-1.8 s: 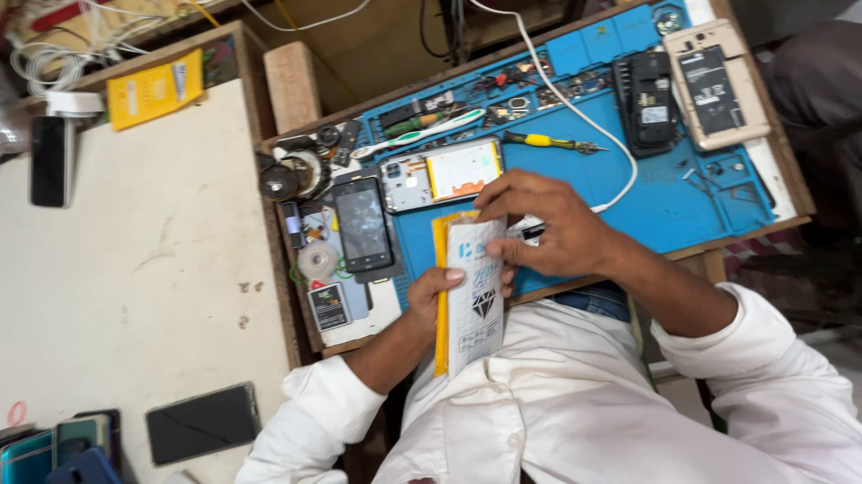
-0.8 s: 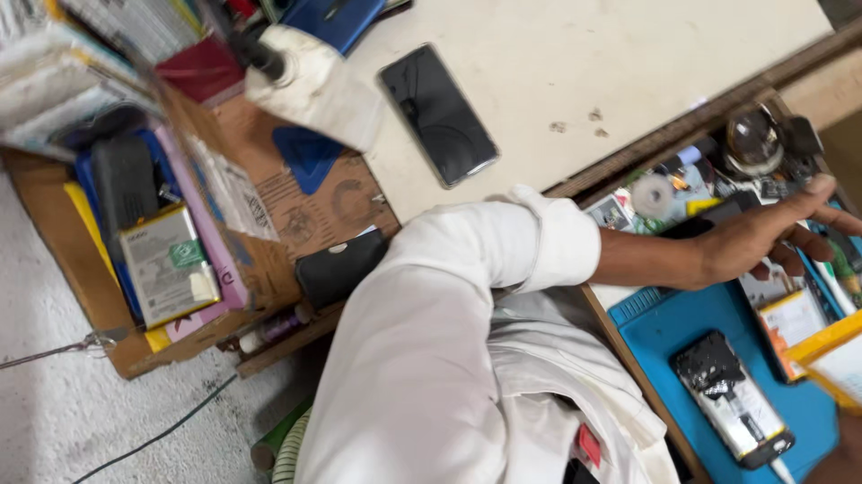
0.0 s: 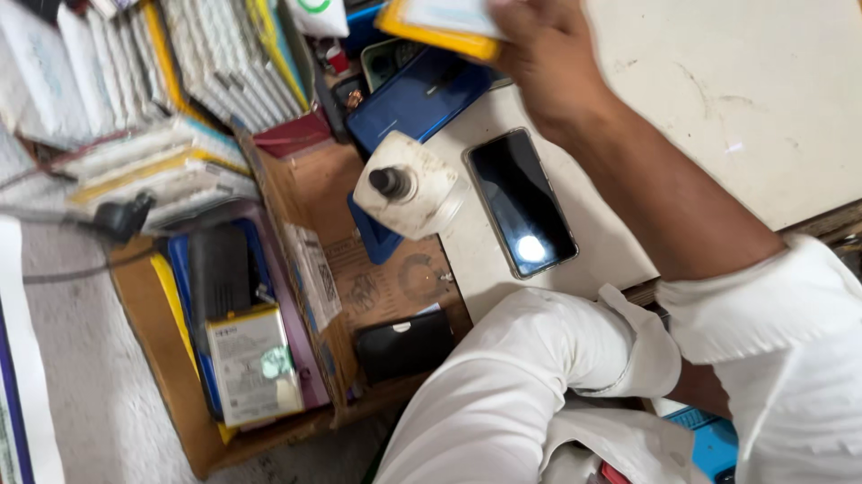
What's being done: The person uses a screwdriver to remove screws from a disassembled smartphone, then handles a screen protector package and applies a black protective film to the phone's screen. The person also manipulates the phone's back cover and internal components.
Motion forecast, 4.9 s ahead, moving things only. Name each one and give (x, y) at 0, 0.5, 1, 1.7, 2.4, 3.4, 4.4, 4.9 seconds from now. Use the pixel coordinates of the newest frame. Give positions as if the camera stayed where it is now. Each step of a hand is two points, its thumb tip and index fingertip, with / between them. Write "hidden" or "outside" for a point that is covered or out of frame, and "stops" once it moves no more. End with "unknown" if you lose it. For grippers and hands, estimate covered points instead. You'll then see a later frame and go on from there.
white and yellow screen protector packets: (442, 21) outside stops
black smartphone with no back cover: (775, 471) (775, 471) (775, 471) (781, 462) outside (861, 437) outside outside
left hand: (797, 413)/(799, 393) (728, 419)/(738, 406) (731, 404)/(756, 385) (796, 443)/(853, 431) unknown
right hand: (490, 0)/outside (501, 45)/(481, 13) unknown

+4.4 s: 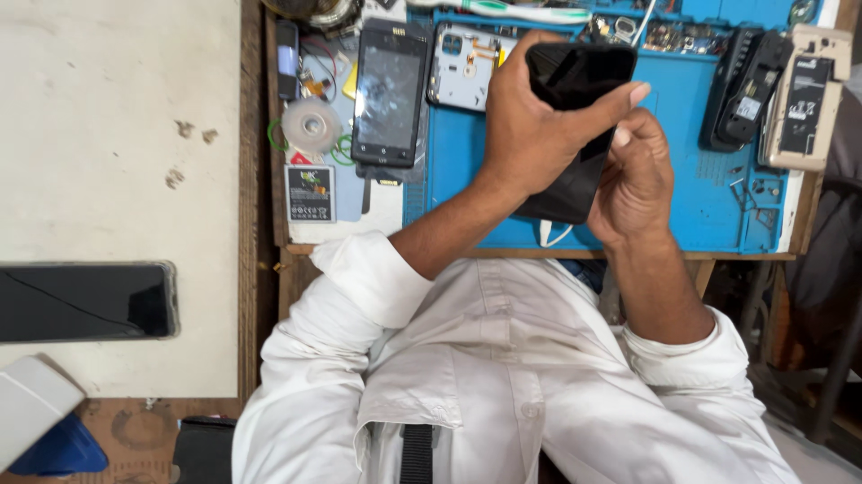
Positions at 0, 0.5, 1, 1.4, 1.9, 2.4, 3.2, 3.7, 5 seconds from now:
black smartphone with no back cover: (571, 132) (568, 111) (581, 102) stops
left hand: (637, 94)/(589, 64) (660, 62)/(612, 32) (680, 53)/(619, 27) (678, 52)/(618, 26) (673, 53)/(618, 20) (670, 51)/(620, 23) (687, 47)/(643, 32) (685, 46)/(644, 32) (678, 49)/(635, 29)
right hand: (619, 130)/(614, 136) (620, 104)/(617, 105) (636, 105)/(636, 105) (634, 106)/(631, 106) stops

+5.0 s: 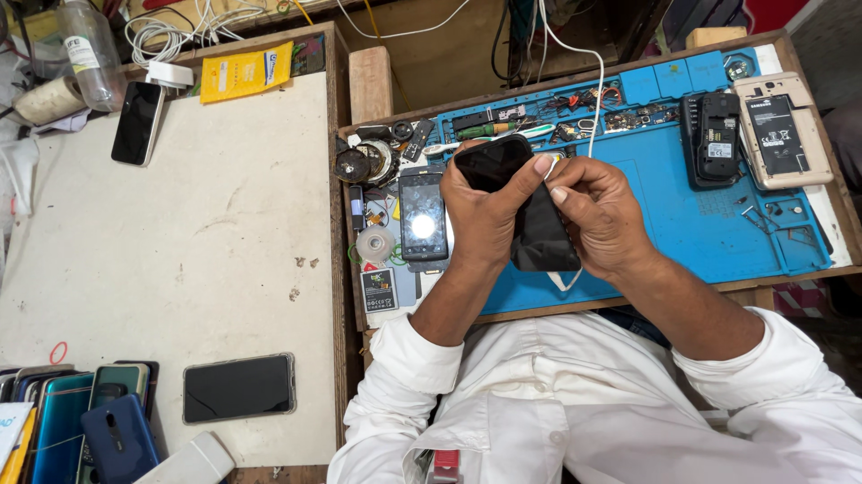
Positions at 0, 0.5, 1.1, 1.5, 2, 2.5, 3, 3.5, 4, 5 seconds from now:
black smartphone with no back cover: (521, 203) (520, 202) (519, 203) (519, 204) (520, 207) (504, 201) (513, 199) (504, 194) (500, 194) (497, 196)
left hand: (544, 160)/(518, 157) (543, 160)/(517, 156) (542, 161)/(517, 158) (541, 162)/(517, 160) (538, 166)/(513, 158) (503, 156)/(477, 153) (505, 153)/(485, 154) (496, 150)/(475, 146) (512, 150)/(479, 139) (512, 150)/(482, 141)
right hand: (558, 193)/(559, 193) (558, 192)/(558, 193) (558, 194)/(560, 195) (557, 194)/(557, 195) (552, 197)/(555, 199) (528, 184)/(529, 189) (527, 187)/(528, 189) (521, 181)/(521, 183) (528, 181)/(531, 186) (531, 184)/(532, 183)

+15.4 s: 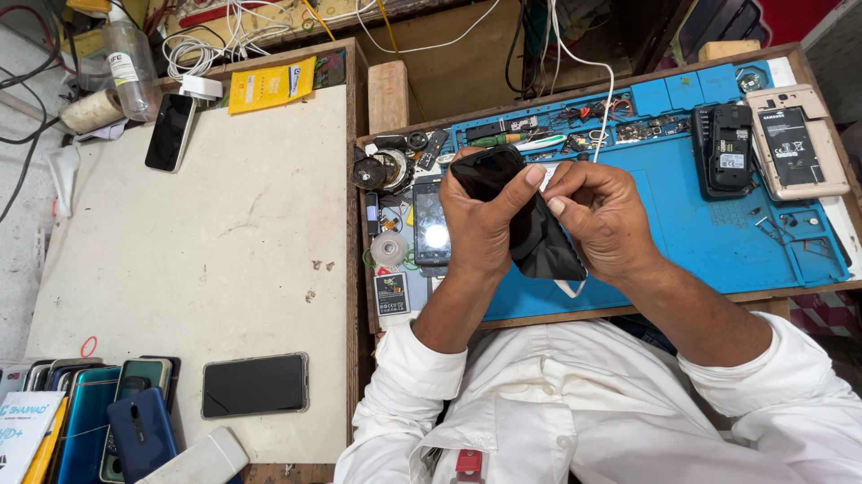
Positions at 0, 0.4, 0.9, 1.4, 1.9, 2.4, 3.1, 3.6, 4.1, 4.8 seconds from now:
black smartphone with no back cover: (519, 214) (519, 215) (522, 214) (523, 216) (520, 215) (519, 213) (517, 214) (519, 214) (519, 213) (544, 157)
left hand: (534, 171)/(510, 161) (534, 171)/(511, 161) (535, 175)/(507, 166) (535, 176)/(506, 172) (536, 174)/(510, 161) (535, 172)/(514, 165) (535, 173)/(515, 168) (535, 174)/(512, 171) (533, 173)/(512, 164) (509, 137)/(511, 124)
right hand: (553, 204)/(554, 204) (551, 205)/(555, 207) (551, 206)/(555, 207) (553, 207)/(555, 209) (552, 205)/(556, 208) (554, 204)/(555, 204) (554, 205)/(555, 205) (553, 207)/(556, 207) (553, 204)/(554, 203) (581, 200)/(566, 178)

